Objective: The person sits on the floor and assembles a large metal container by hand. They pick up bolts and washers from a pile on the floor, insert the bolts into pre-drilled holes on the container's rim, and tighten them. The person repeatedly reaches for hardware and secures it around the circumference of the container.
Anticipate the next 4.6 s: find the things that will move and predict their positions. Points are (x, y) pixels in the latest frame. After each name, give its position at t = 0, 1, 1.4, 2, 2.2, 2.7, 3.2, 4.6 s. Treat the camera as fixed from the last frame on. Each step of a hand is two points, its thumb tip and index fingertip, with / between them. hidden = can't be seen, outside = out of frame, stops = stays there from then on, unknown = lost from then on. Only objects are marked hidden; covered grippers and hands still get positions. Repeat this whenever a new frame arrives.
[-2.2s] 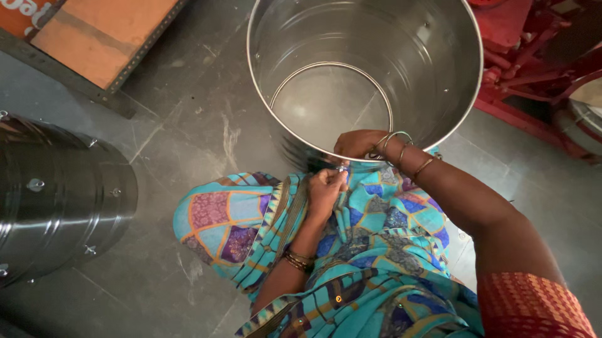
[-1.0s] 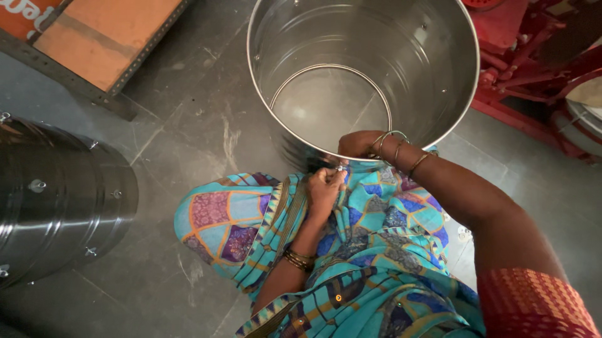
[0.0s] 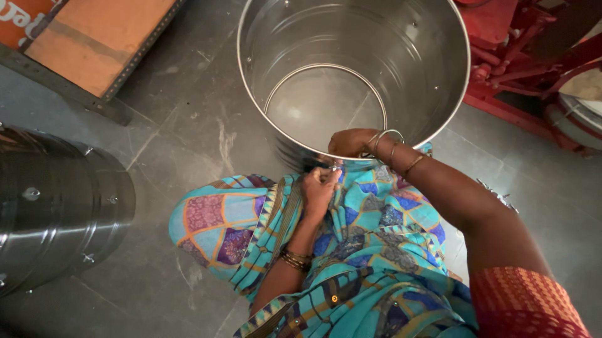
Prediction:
large steel drum: (350, 73) (348, 70) (351, 67) (352, 63) (356, 61) (357, 50) (349, 45) (333, 33)
steel eye bolt: (334, 168) (334, 167) (337, 165) (335, 167) (311, 110) stops
left hand: (339, 172)/(333, 176) (338, 170)/(332, 176) (342, 169)/(333, 171) (340, 162)/(328, 155) (354, 194)/(323, 173) (358, 202)/(339, 204) (352, 214)/(348, 211) (352, 203)/(343, 197)
right hand: (337, 164)/(342, 163) (341, 166)/(345, 162) (322, 125)/(331, 132) (362, 167)/(384, 158) (360, 161)/(383, 150) (342, 98)/(369, 88) (331, 93)/(353, 86) (338, 96)/(344, 83)

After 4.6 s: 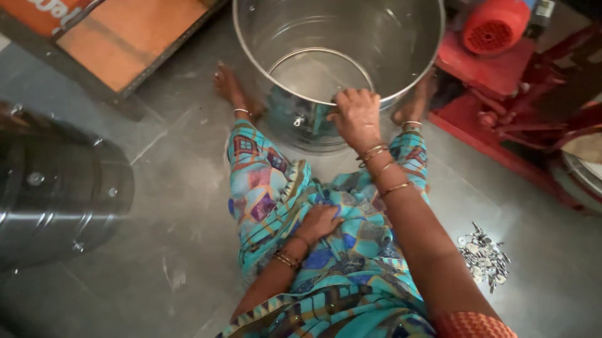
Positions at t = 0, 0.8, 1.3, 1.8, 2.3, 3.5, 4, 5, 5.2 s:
left hand: (343, 220)/(335, 214) (337, 217)/(328, 209) (331, 213)/(324, 205) (321, 217)/(315, 214) (323, 219)/(315, 212) (304, 222)/(299, 217) (309, 222)/(304, 214) stops
right hand: (329, 116)/(335, 104) (334, 125)/(330, 93) (418, 171)/(433, 155) (463, 288)/(465, 287) (456, 275)/(466, 263) (470, 277)/(482, 278) (455, 274)/(460, 277) (457, 257)/(462, 262) (454, 260)/(457, 270)

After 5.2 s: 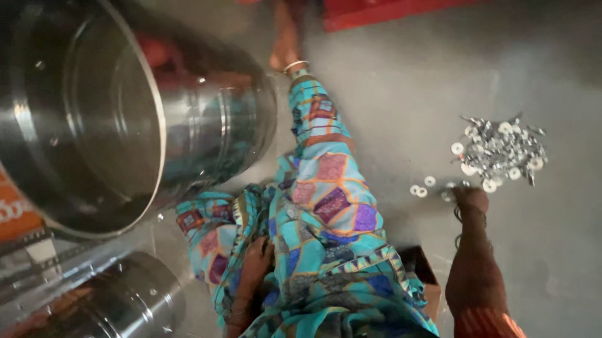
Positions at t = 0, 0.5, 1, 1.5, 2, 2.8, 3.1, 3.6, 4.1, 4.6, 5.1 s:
steel eye bolt: hidden hidden hidden (251, 238) (226, 258) (213, 277) (242, 232) (277, 134) (269, 132) (269, 125) (275, 117)
flat metal washer: hidden hidden hidden (251, 253) (215, 281) (199, 292) (229, 241) (274, 144) (266, 140) (264, 130) (269, 121)
left hand: (272, 244)/(267, 237) (282, 220)/(278, 210) (305, 226)/(323, 230) (276, 240)/(277, 236) (239, 264)/(241, 263) (225, 270)/(225, 267) (235, 262)/(236, 252) (265, 257)/(269, 249) (273, 255)/(278, 247) stops
right hand: (449, 183)/(461, 189) (392, 172)/(395, 172) (317, 244)/(321, 240) (268, 228)/(263, 220) (234, 255)/(227, 239) (230, 262)/(233, 255) (256, 218)/(258, 216) (290, 132)/(294, 131) (279, 128)/(284, 125) (276, 122)/(282, 118) (287, 121)/(283, 114)

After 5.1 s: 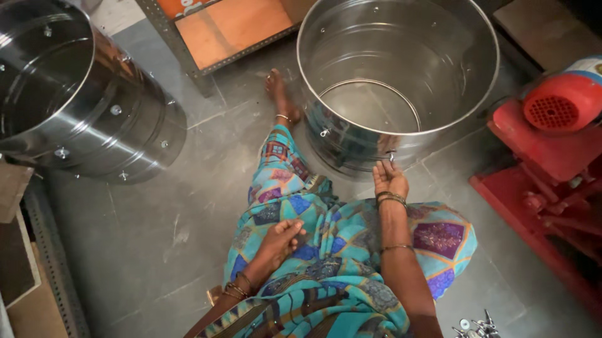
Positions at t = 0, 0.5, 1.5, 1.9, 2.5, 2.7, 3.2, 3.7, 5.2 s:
large steel drum: (393, 80) (393, 80) (378, 90) (380, 92) (378, 95) (376, 94) (388, 114) (379, 116) (365, 111)
steel eye bolt: (391, 156) (365, 160) (365, 160) (365, 160) (361, 165) (356, 165) (314, 184) (307, 182) (296, 181)
flat metal washer: (391, 153) (367, 156) (367, 156) (367, 156) hidden hidden hidden hidden hidden
left hand: (298, 224)/(302, 224) (290, 182)/(309, 187) (319, 180)/(331, 183) (367, 183)/(370, 181) (376, 178)/(379, 182) (368, 178)/(372, 183) (326, 198)/(331, 206) (321, 199)/(325, 207) (315, 196)/(320, 203)
right hand: (390, 166)/(391, 160) (305, 211)/(297, 197) (398, 139)/(405, 128) (415, 134)/(424, 121) (393, 137)/(402, 136) (382, 136)/(390, 136) (327, 170)/(332, 164) (332, 170)/(334, 168) (311, 184)/(315, 185)

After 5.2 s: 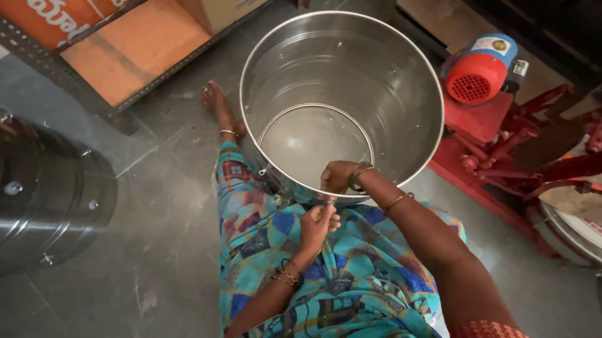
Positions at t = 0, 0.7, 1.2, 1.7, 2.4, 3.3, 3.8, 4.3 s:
right hand: (325, 197)/(327, 196) (326, 195)/(331, 198) (323, 198)/(338, 195) (324, 198)/(339, 197) (328, 200)/(337, 195) (308, 184)/(325, 189) (312, 187)/(309, 184) (305, 182)/(322, 192)

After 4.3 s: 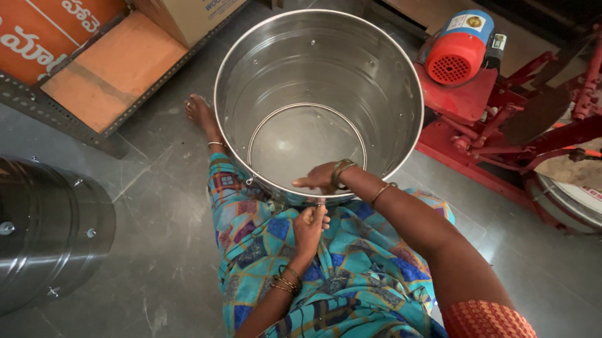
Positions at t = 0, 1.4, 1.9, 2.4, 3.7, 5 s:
large steel drum: (318, 107) (317, 107) (318, 108) (328, 113) (336, 119) (321, 118)
left hand: (322, 207)/(326, 213) (323, 208)/(326, 213) (322, 208)/(326, 215) (328, 210)/(333, 216) (331, 211)/(333, 219) (278, 182)/(237, 168)
right hand: (295, 184)/(314, 191) (324, 203)/(322, 201) (321, 199)/(319, 203) (328, 204)/(334, 202) (331, 207)/(325, 206) (347, 207)/(363, 193)

